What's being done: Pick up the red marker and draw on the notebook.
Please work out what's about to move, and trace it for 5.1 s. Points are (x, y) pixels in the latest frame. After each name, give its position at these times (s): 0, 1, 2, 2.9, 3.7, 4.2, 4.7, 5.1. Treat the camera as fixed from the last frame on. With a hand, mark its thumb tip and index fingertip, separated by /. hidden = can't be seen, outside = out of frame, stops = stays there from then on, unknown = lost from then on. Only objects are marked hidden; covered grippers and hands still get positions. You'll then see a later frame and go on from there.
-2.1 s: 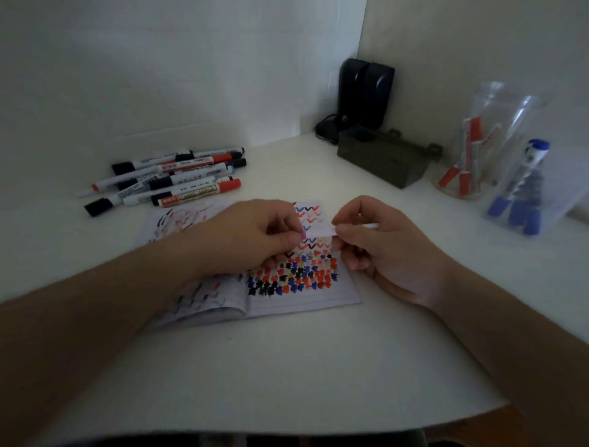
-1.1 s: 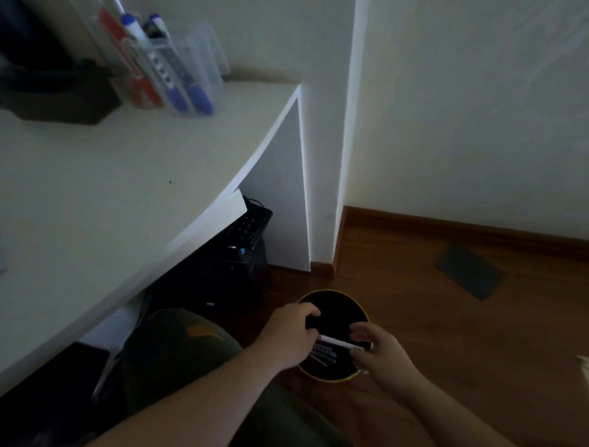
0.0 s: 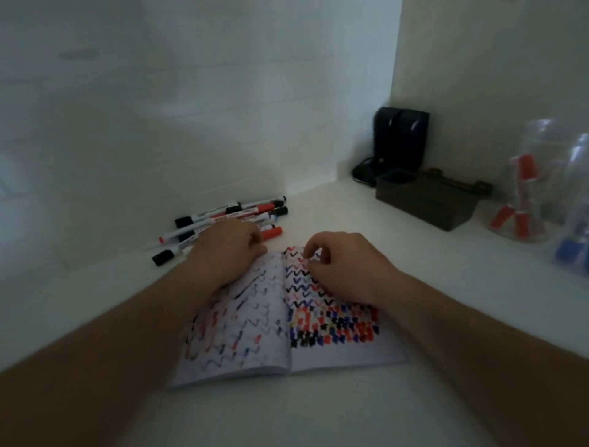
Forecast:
red marker: (260, 237) (323, 250) (353, 247) (429, 290) (429, 302) (434, 301) (432, 300) (396, 279)
left hand: (267, 246)/(261, 246) (307, 248)/(336, 246) (331, 259)/(337, 253) (362, 350)/(369, 299) (370, 356)/(383, 305) (370, 357)/(384, 307) (369, 353)/(382, 305) (337, 298)/(335, 287)
right hand: (308, 259)/(301, 254) (323, 212)/(315, 246) (316, 242)/(337, 252) (381, 324)/(400, 314) (369, 326)/(402, 324) (384, 323)/(408, 324) (379, 323)/(409, 322) (427, 267)/(382, 274)

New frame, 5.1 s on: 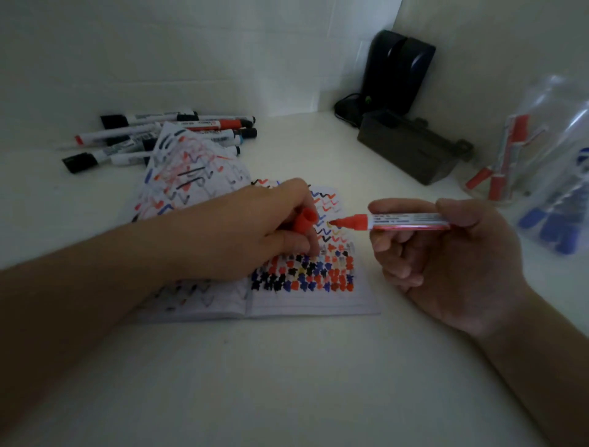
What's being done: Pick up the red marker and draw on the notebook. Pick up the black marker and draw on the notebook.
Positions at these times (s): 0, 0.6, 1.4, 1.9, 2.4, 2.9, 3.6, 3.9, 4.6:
red marker: (396, 222) (371, 230) (374, 223) (399, 210) outside outside (510, 152) stops
black marker with bold printed label: (226, 152) (226, 152) (226, 152) (226, 152) (226, 152) (229, 143) (233, 130) (312, 170) (336, 177)
left hand: (313, 238)/(314, 226) (331, 230)/(338, 230) (343, 226)/(340, 214) (407, 216)/(396, 232) (501, 172)/(505, 164) (294, 172)/(300, 160) (229, 138)/(214, 135) (310, 176)/(329, 161) (327, 177)/(350, 176)
right hand: (432, 213)/(374, 216) (381, 229)/(370, 225) (383, 219)/(359, 225) (414, 188)/(413, 194) outside (423, 107)/(414, 89) (279, 179)/(275, 174) (313, 131)/(281, 116) (326, 147)/(289, 144)

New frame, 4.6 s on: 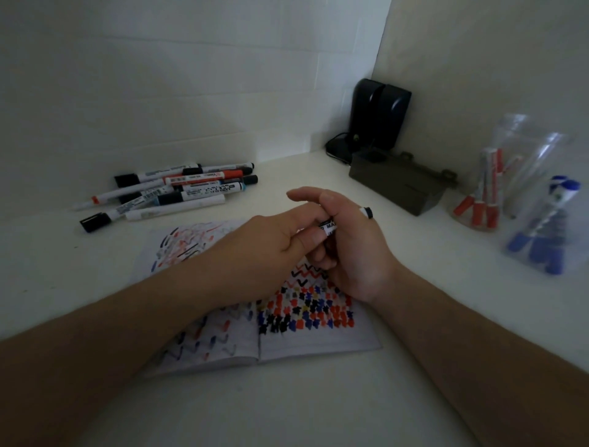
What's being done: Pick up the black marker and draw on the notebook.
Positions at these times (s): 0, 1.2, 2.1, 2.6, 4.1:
black marker with bold printed label: (331, 226) (429, 241) (418, 285) (419, 286) (369, 261)
left hand: (324, 226)/(343, 222) (345, 336)/(351, 283) (348, 348)/(365, 284) (347, 348)/(364, 284) (313, 246)/(317, 259)
right hand: (320, 197)/(287, 197) (397, 248)/(407, 264) (372, 296)/(391, 304) (373, 297)/(392, 303) (386, 272)/(364, 253)

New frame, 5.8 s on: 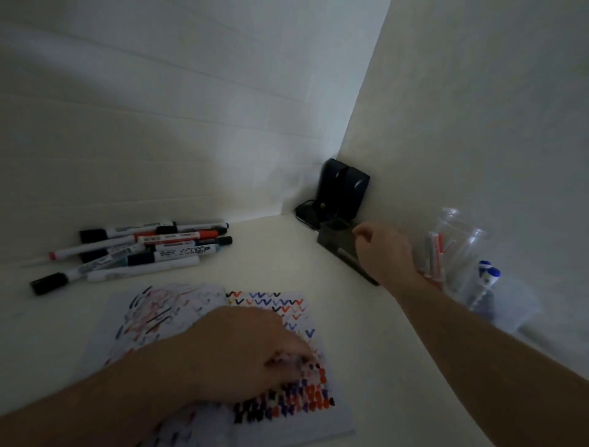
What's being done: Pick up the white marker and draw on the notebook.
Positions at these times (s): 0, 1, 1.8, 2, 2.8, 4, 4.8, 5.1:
all-white marker: (144, 268) (179, 274) (318, 300) (324, 298) (344, 340) (344, 338) (349, 314) (331, 316)
left hand: (307, 354)/(318, 347) (178, 272)/(165, 265) (282, 316)/(286, 314) (291, 316)/(301, 308) (267, 344)/(267, 329) (267, 346)/(267, 331) (270, 316)/(281, 305) (278, 324)/(286, 311)
right hand: (361, 238)/(353, 234) (277, 298)/(266, 295) (288, 286)/(274, 278) (294, 291)/(277, 278) (298, 346)/(312, 356) (297, 352)/(321, 362) (324, 301)/(335, 314) (313, 318)/(316, 314)

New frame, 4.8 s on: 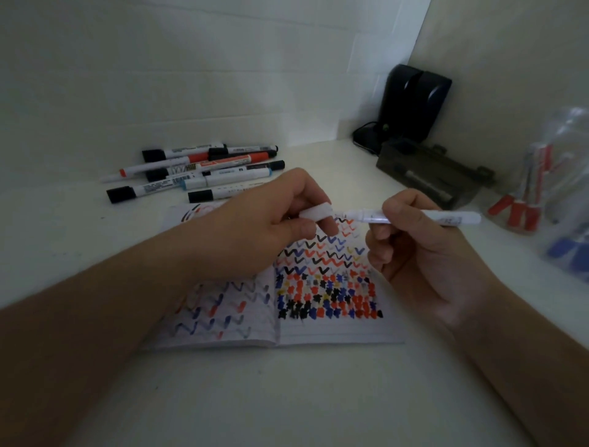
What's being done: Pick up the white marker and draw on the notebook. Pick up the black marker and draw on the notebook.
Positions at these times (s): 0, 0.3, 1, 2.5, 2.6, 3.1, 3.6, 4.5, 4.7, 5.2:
all-white marker: (411, 218) (386, 222) (349, 234) hidden hidden hidden hidden hidden hidden hidden
black marker with white barrel: (228, 192) (228, 192) (228, 192) hidden hidden (258, 158) (359, 202) (463, 279) (455, 274) (452, 279)
left hand: (318, 224)/(330, 212) (326, 233)/(335, 219) (317, 257)/(324, 237) (499, 265)/(510, 262) (342, 200)/(350, 200) (261, 161)/(241, 167) (340, 217)/(338, 192) (385, 329)/(394, 264) (386, 336)/(391, 266) (387, 340)/(388, 270)
right hand: (381, 208)/(393, 222) (366, 226)/(369, 222) (385, 213)/(348, 228) outside (454, 298)/(433, 276) (320, 198)/(314, 197) (346, 165)/(313, 167) (399, 290)/(418, 293) (396, 286)/(416, 291) (395, 289)/(416, 293)

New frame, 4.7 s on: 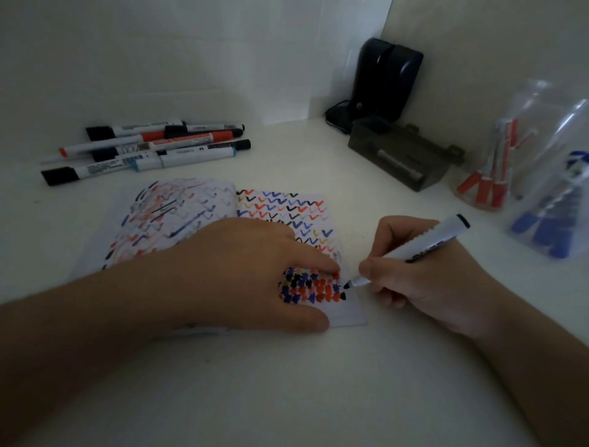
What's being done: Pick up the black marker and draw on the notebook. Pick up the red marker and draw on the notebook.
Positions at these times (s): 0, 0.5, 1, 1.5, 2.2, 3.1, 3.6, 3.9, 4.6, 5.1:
black marker with white barrel: (411, 249) (407, 255) (408, 254) (375, 228) (343, 241) hidden outside outside hidden hidden
red marker: (177, 142) (177, 142) (177, 142) (177, 142) (177, 142) (177, 142) (177, 142) (177, 142) (177, 142) (196, 129)
left hand: (342, 317)/(352, 245) (342, 320)/(350, 249) (339, 321)/(348, 249) (282, 246)/(307, 234) (284, 258)/(294, 249) outside outside outside (179, 161)/(172, 138) (181, 140)/(172, 131)
right hand: (358, 266)/(378, 269) (356, 269)/(378, 272) (354, 268)/(379, 271) (418, 225)/(356, 224) (372, 248)/(348, 235) outside outside outside (198, 244)/(194, 197) (207, 237)/(207, 196)

